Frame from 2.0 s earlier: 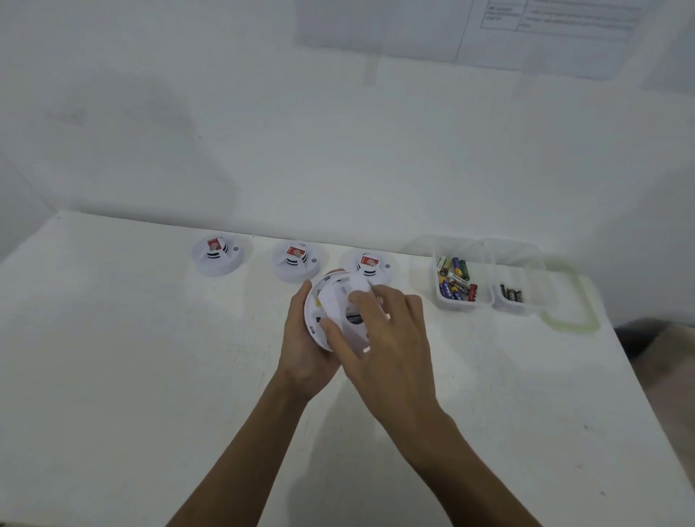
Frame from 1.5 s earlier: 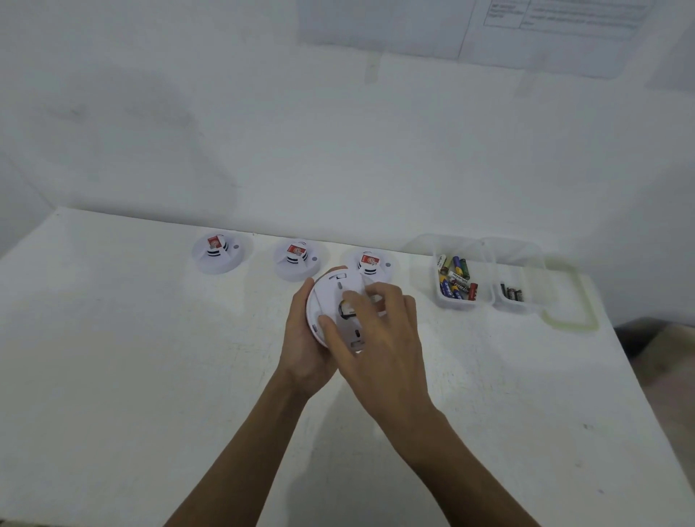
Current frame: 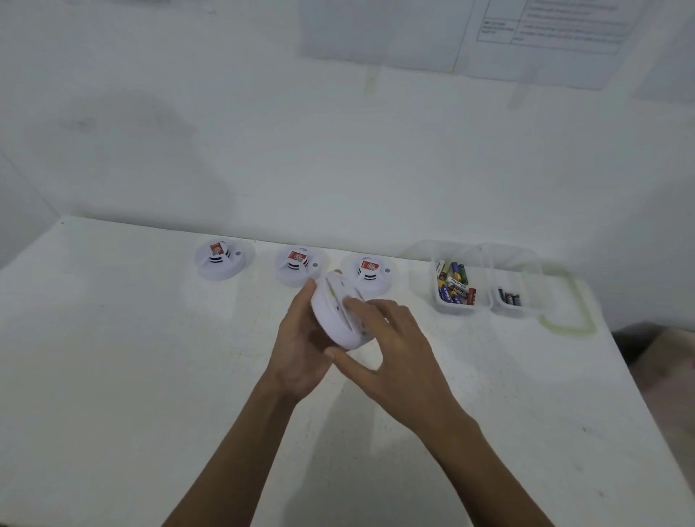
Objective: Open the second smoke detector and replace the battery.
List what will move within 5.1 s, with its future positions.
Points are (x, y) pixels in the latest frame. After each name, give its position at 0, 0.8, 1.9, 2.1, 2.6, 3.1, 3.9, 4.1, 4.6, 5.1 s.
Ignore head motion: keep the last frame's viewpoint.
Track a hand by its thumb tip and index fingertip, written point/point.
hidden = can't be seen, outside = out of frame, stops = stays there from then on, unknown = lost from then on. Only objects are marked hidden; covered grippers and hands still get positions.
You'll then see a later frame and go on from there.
white round smoke detector: (339, 311) (373, 307) (375, 309) (374, 309) (373, 309) (371, 305) stops
left hand: (311, 287)/(350, 277) (341, 305)/(345, 274) (344, 313)/(348, 279) (343, 313)/(347, 279) (342, 315)/(346, 278) (339, 312)/(343, 276) (338, 308)/(342, 274) (339, 308)/(342, 274) (337, 310)/(342, 275) (334, 312)/(339, 276)
right hand: (330, 348)/(344, 302) (399, 312)/(396, 289) (405, 303)/(403, 292) (404, 304)/(402, 292) (405, 304)/(402, 291) (399, 309)/(397, 285) (385, 332)/(397, 279) (385, 332)/(398, 278) (384, 334)/(397, 280) (381, 336)/(394, 283)

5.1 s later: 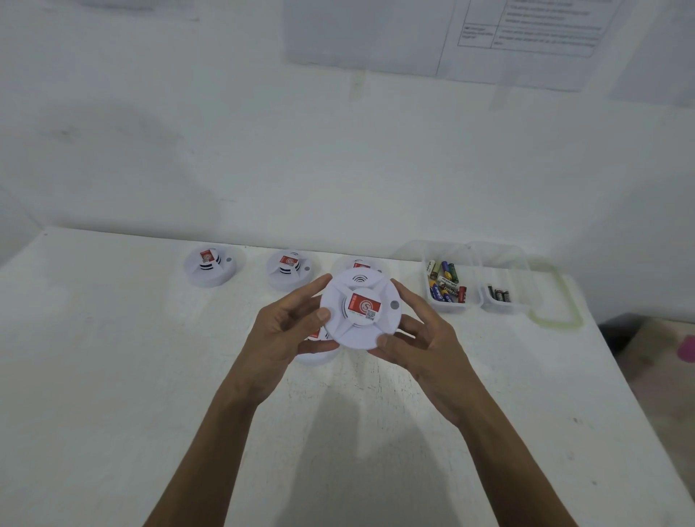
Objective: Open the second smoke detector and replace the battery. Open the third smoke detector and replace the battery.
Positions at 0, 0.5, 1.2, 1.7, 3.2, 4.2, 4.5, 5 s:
white round smoke detector: (362, 308) (325, 310) (232, 330) stops
white round smoke detector: (361, 264) (361, 264) (361, 264) (361, 264) (360, 275) (369, 303) (360, 325) (353, 331)
left hand: (327, 315)/(331, 279) (295, 312)/(298, 288) (206, 329)/(208, 317) (207, 333)/(214, 329) (345, 276)/(338, 262) (363, 281)/(357, 280) (332, 295)/(368, 295) (322, 297)/(369, 290)
right hand: (375, 337)/(386, 284) (340, 332)/(352, 292) (237, 354)/(263, 325) (234, 350)/(262, 325) (369, 277)/(380, 269) (376, 316)/(386, 294) (380, 340)/(378, 319) (332, 351)/(379, 304)

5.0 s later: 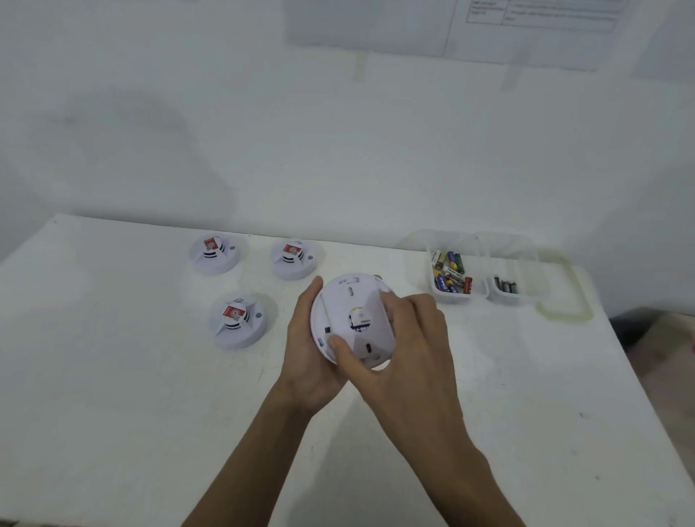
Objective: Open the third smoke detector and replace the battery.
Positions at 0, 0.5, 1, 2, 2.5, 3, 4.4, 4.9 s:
white round smoke detector: (352, 319) (349, 319) (341, 319) (332, 313) (328, 314) (332, 318) (338, 315) (336, 310)
white oblong mounting plate: (359, 318) (356, 320) (348, 319) (406, 295) (397, 367) (397, 370) hidden (403, 381)
black AA battery: hidden hidden hidden (339, 337) (335, 337) (339, 342) (336, 345) (389, 313)
left hand: (320, 286)/(369, 279) (322, 297)/(357, 295) (306, 292)/(352, 281) (308, 280)/(349, 272) (314, 282)/(362, 286) (321, 295)/(367, 299) (308, 281)/(356, 271) (297, 286)/(345, 278)
right hand: (328, 340)/(378, 293) (322, 336)/(371, 280) (315, 333)/(361, 270) (411, 296)/(407, 284) (400, 354)/(400, 371) (395, 361)/(401, 373) (344, 327)/(369, 331) (372, 317)/(381, 296)

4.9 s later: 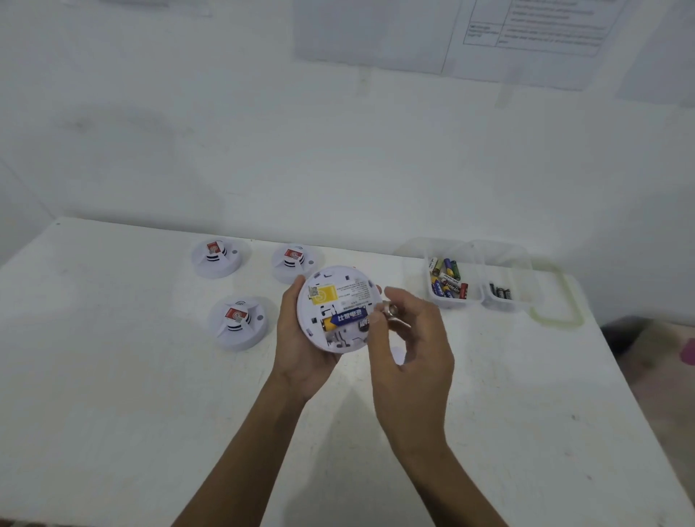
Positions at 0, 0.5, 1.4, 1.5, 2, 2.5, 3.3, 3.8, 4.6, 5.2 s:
white round smoke detector: (339, 310) (335, 313) (339, 341) (338, 340) (364, 321) (428, 306) (440, 293) (435, 292) (428, 294) (424, 293)
black AA battery: (391, 311) hidden hidden hidden (405, 286) (518, 259) hidden hidden hidden hidden
blue and yellow AA battery: (345, 318) (337, 323) (352, 350) (352, 346) (392, 307) (507, 277) hidden hidden hidden hidden
left hand: (302, 287)/(348, 279) (307, 280)/(339, 283) (334, 312)/(344, 315) (337, 301)/(348, 314) (340, 290)/(380, 297) (427, 277)/(446, 291) (439, 266)/(459, 284) (435, 267)/(455, 284) (428, 269)/(447, 285) (423, 269)/(443, 284)
right hand: (375, 315)/(383, 295) (355, 316)/(339, 315) (336, 357)/(334, 353) (332, 351)/(338, 345) (386, 301)/(383, 292) (505, 262)/(498, 258) (507, 287)/(500, 287) (475, 264)/(470, 258) (466, 268)/(468, 262) (444, 286)/(433, 289)

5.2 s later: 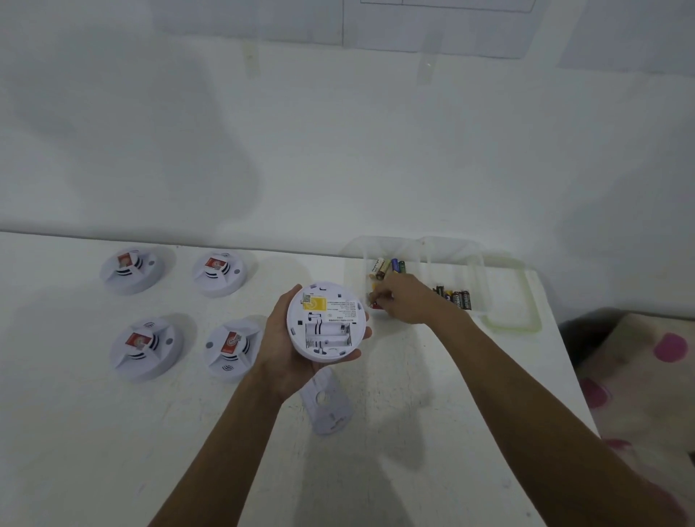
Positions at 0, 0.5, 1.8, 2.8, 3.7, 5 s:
white round smoke detector: (326, 322) (322, 322) (246, 339) (194, 379) (186, 367) (199, 337)
red AA battery: hidden hidden (259, 330) (183, 389) (186, 378) (203, 349)
red AA battery: hidden hidden (298, 338) (236, 363) (188, 366) (164, 385)
left hand: (313, 297)/(358, 304) (308, 298)/(353, 304) (217, 301)/(268, 309) (171, 333)/(211, 344) (175, 321)/(191, 347) (151, 306)/(223, 295)
right hand: (381, 296)/(371, 298) (373, 302)/(374, 304) (267, 329)/(257, 306) (196, 396)/(177, 380) (176, 377)/(147, 353) (162, 392)/(197, 366)

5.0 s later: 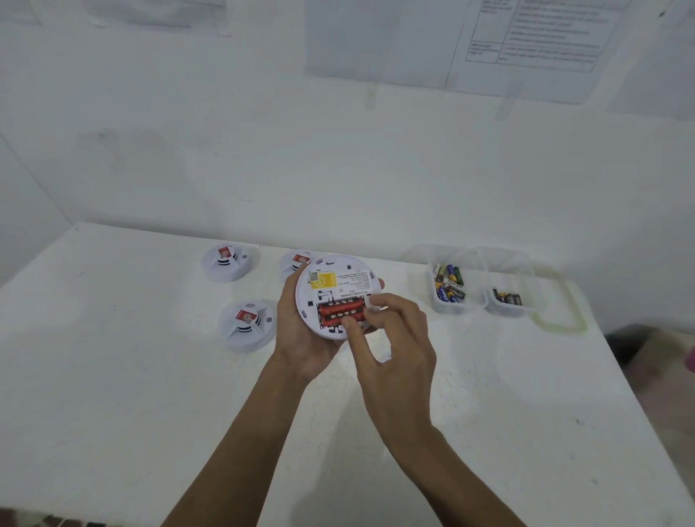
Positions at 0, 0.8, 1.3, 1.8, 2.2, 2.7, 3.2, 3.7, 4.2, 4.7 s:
white round smoke detector: (338, 298) (336, 305) (332, 314) (335, 319) (333, 323) (340, 326) (342, 320) (340, 316) stops
white oblong mounting plate: (386, 358) (386, 358) (399, 370) (401, 361) (414, 319) (355, 320) (349, 316) (344, 312) stops
red AA battery: (341, 308) (338, 314) (334, 323) (336, 328) (335, 333) (330, 337) hidden hidden hidden hidden
red AA battery: (342, 318) (340, 325) (336, 334) (337, 339) (337, 343) (331, 349) hidden hidden hidden hidden
left hand: (309, 269)/(354, 267) (310, 279)/(354, 278) (319, 284)/(359, 285) (326, 291)/(368, 296) (318, 293)/(359, 293) (319, 299)/(343, 299) (311, 296)/(345, 291) (305, 295)/(339, 286) (308, 286)/(340, 280) (311, 289)/(345, 285)
right hand: (352, 318)/(361, 308) (385, 314)/(382, 311) (387, 371)/(413, 363) (398, 362)/(404, 366) (406, 311)/(411, 334) (330, 336)/(356, 305) (325, 332)/(345, 305) (320, 331)/(340, 307) (325, 335)/(335, 306) (316, 330)/(334, 310)

